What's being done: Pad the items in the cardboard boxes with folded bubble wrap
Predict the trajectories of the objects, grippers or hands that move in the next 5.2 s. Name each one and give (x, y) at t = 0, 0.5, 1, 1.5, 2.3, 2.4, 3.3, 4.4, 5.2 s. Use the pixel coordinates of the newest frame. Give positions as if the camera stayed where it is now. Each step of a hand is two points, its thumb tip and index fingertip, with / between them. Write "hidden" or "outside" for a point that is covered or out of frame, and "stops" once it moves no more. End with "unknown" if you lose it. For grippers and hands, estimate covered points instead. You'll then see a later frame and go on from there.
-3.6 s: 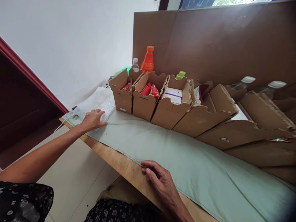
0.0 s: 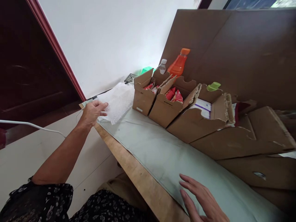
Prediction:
bubble wrap strip: (118, 102) (142, 149) (195, 183) (184, 179) (188, 183) (188, 183) (182, 181) outside (207, 216)
left hand: (109, 103)/(103, 107) (158, 196)/(154, 198) (161, 178)/(162, 177) (165, 184)/(173, 177) (156, 193)/(163, 192) (157, 188)/(162, 188) (152, 151)/(145, 147) (211, 200)/(226, 194) outside

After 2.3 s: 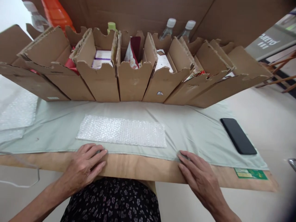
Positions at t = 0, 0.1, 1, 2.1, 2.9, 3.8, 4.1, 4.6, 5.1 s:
bubble wrap strip: (122, 131) (122, 131) (122, 132) (137, 150) (132, 144) (129, 136) (129, 138) (129, 135) (126, 137)
left hand: (101, 159)/(107, 153) (98, 155)/(103, 151) (91, 128)/(85, 129) (132, 131)/(138, 120) (120, 172)/(129, 167) (118, 153)/(120, 140) (122, 170)/(123, 152) (120, 147)/(121, 138) (117, 152)/(121, 147)
right hand: (183, 164)/(179, 156) (180, 157)/(175, 152) (164, 134)/(162, 126) (154, 177)/(144, 169) (152, 192)/(143, 168) (140, 169)/(135, 162) (140, 162)/(133, 161) (137, 161)/(133, 156) (135, 152)/(130, 143)

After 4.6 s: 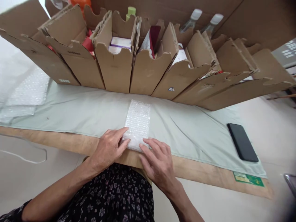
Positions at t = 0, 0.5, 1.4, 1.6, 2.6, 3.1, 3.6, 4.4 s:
bubble wrap strip: (137, 126) (135, 128) (134, 133) (132, 130) (169, 155) (290, 78) (266, 83) hidden
left hand: (127, 137)/(129, 129) (124, 140)/(129, 136) (124, 130)/(125, 125) (121, 131)/(121, 122) (155, 152)/(160, 139) (155, 142)/(161, 142) stops
right hand: (143, 151)/(140, 146) (141, 142)/(138, 134) (140, 141)/(138, 133) (137, 139)/(135, 132) (182, 157)/(178, 150) outside (275, 84)/(264, 82) outside/(285, 76)

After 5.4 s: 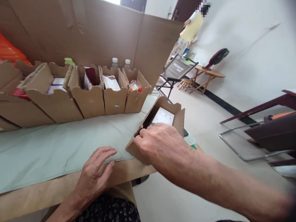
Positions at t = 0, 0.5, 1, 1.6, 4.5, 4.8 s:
bubble wrap strip: hidden (110, 164) (113, 159) (53, 135) (154, 175) (194, 173)
cardboard box with white carton: (160, 123) (132, 146) (134, 142) (97, 123) (147, 154) (178, 153)
left hand: (110, 159)/(117, 153) (101, 180)/(94, 151) (110, 191)/(94, 161) unknown
right hand: (151, 151)/(146, 156) (91, 154)/(95, 157) (152, 125)/(140, 120) (133, 136)/(128, 127) unknown

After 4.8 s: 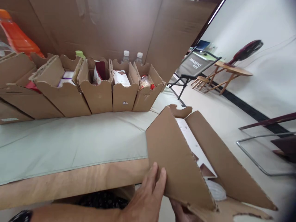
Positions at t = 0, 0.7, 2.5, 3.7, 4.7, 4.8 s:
bubble wrap strip: hidden hidden hidden outside (17, 174) (63, 166)
cardboard box with white carton: (194, 163) (176, 96) (165, 87) stops
cardboard box with clear and red snack packet: (148, 88) (148, 88) (186, 140) hidden (95, 107) (95, 107)
left hand: outside/(162, 170) (164, 150)/(168, 131) (145, 138)/(145, 116) outside (1, 172)/(7, 174) (31, 173)/(43, 169)
right hand: (174, 179)/(186, 167) (168, 114)/(177, 103) unknown

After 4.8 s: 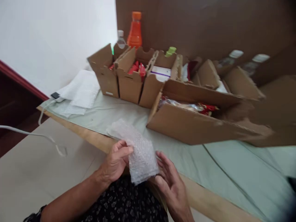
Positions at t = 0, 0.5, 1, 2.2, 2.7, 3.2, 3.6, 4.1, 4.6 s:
bubble wrap strip: (136, 151) (163, 164) (165, 160) (183, 199) (199, 202) (206, 188) (204, 184) (201, 185) (199, 185)
left hand: (134, 149)/(133, 148) (166, 206)/(167, 208) (158, 163)/(161, 160) (173, 157)/(176, 166) outside (195, 204)/(206, 202) (198, 207)/(215, 194) (190, 184)/(198, 179) (190, 181)/(199, 181)
right hand: (159, 174)/(159, 155) (202, 175)/(201, 156) (181, 170)/(176, 159) unknown

